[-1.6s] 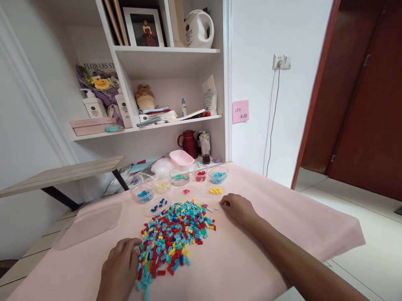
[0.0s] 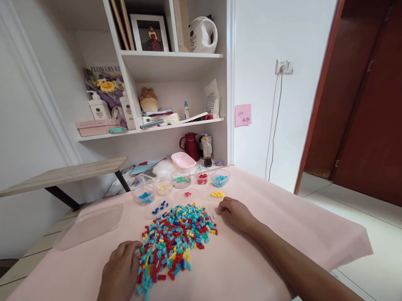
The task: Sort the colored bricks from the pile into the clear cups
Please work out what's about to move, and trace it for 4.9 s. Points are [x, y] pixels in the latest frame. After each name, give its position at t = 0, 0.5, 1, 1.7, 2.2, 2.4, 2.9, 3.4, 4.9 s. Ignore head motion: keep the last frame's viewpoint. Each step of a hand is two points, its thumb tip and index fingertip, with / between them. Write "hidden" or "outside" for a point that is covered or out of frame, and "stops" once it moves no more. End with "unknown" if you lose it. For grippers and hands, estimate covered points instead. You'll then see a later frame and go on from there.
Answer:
right hand: [227, 212]/[219, 215] [226, 216]/[218, 222] [222, 226]/[214, 225] [220, 223]/[216, 226] [221, 227]/[214, 227] [221, 227]/[215, 227] [223, 224]/[217, 225] [224, 224]/[216, 226] [226, 227]/[217, 226]

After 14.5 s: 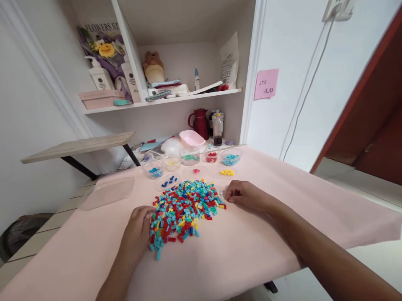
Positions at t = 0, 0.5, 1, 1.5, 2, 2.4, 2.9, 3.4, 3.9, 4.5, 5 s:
tiny red brick: [227, 200] [227, 200] [226, 200] [226, 200] [225, 200] [224, 196] [224, 197] [215, 158] [210, 144] hidden hidden
left hand: [150, 214]/[156, 212] [143, 213]/[151, 203] [158, 259]/[137, 240] [161, 222]/[145, 209] [139, 191]/[153, 187] [130, 196]/[142, 198] [136, 200]/[142, 204] [140, 200]/[145, 206] [145, 199]/[151, 208] [137, 199]/[144, 204] [138, 198]/[144, 204]
right hand: [233, 201]/[228, 201] [232, 201]/[228, 201] [231, 201]/[227, 201] [232, 201]/[227, 201] [231, 201]/[227, 201] [229, 196]/[226, 196] [229, 198]/[226, 198] [217, 160]/[217, 161] [211, 147]/[210, 145] [217, 166]/[215, 170] [226, 186]/[218, 186]

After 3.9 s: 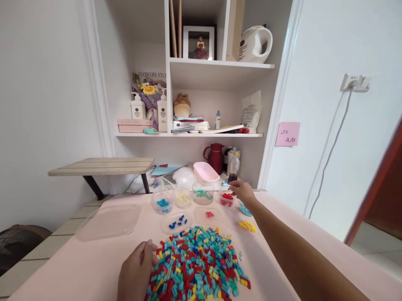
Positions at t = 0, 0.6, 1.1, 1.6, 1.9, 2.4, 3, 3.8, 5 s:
yellow brick: [244, 282] [244, 282] [244, 282] [244, 282] [244, 282] [244, 282] [244, 286] [247, 262] [270, 226]
left hand: [153, 242]/[156, 255] [144, 240]/[149, 248] [147, 241]/[150, 247] [147, 241]/[151, 247] [147, 240]/[151, 245] [150, 240]/[152, 247] [152, 242]/[154, 248] [151, 241]/[154, 248] [154, 243]/[155, 249]
right hand: [230, 188]/[229, 186] [242, 220]/[238, 223] [249, 247]/[238, 243] [251, 257]/[244, 254] [249, 258]/[246, 254] [258, 294]/[248, 280] [255, 297]/[241, 282] [249, 267]/[247, 264] [267, 225]/[268, 231]

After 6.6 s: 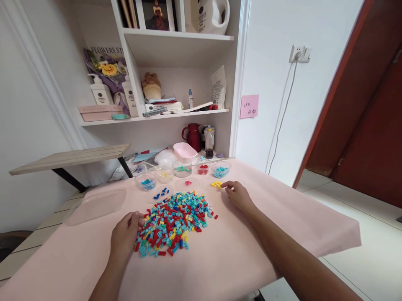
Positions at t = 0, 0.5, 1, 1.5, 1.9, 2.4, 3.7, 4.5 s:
small light blue brick: hidden hidden hidden hidden hidden [210, 207] [211, 209] [210, 165]
left hand: [140, 213]/[143, 217] [141, 212]/[144, 218] [141, 213]/[144, 218] [140, 213]/[143, 218] [142, 213]/[145, 218] [142, 213]/[145, 217] [143, 214]/[146, 219] [143, 217]/[147, 225]
right hand: [228, 190]/[222, 188] [217, 218]/[213, 213] [219, 218]/[214, 215] [218, 215]/[216, 213] [217, 208]/[215, 211] [218, 214]/[213, 213] [218, 214]/[213, 214] [211, 166]/[211, 166]

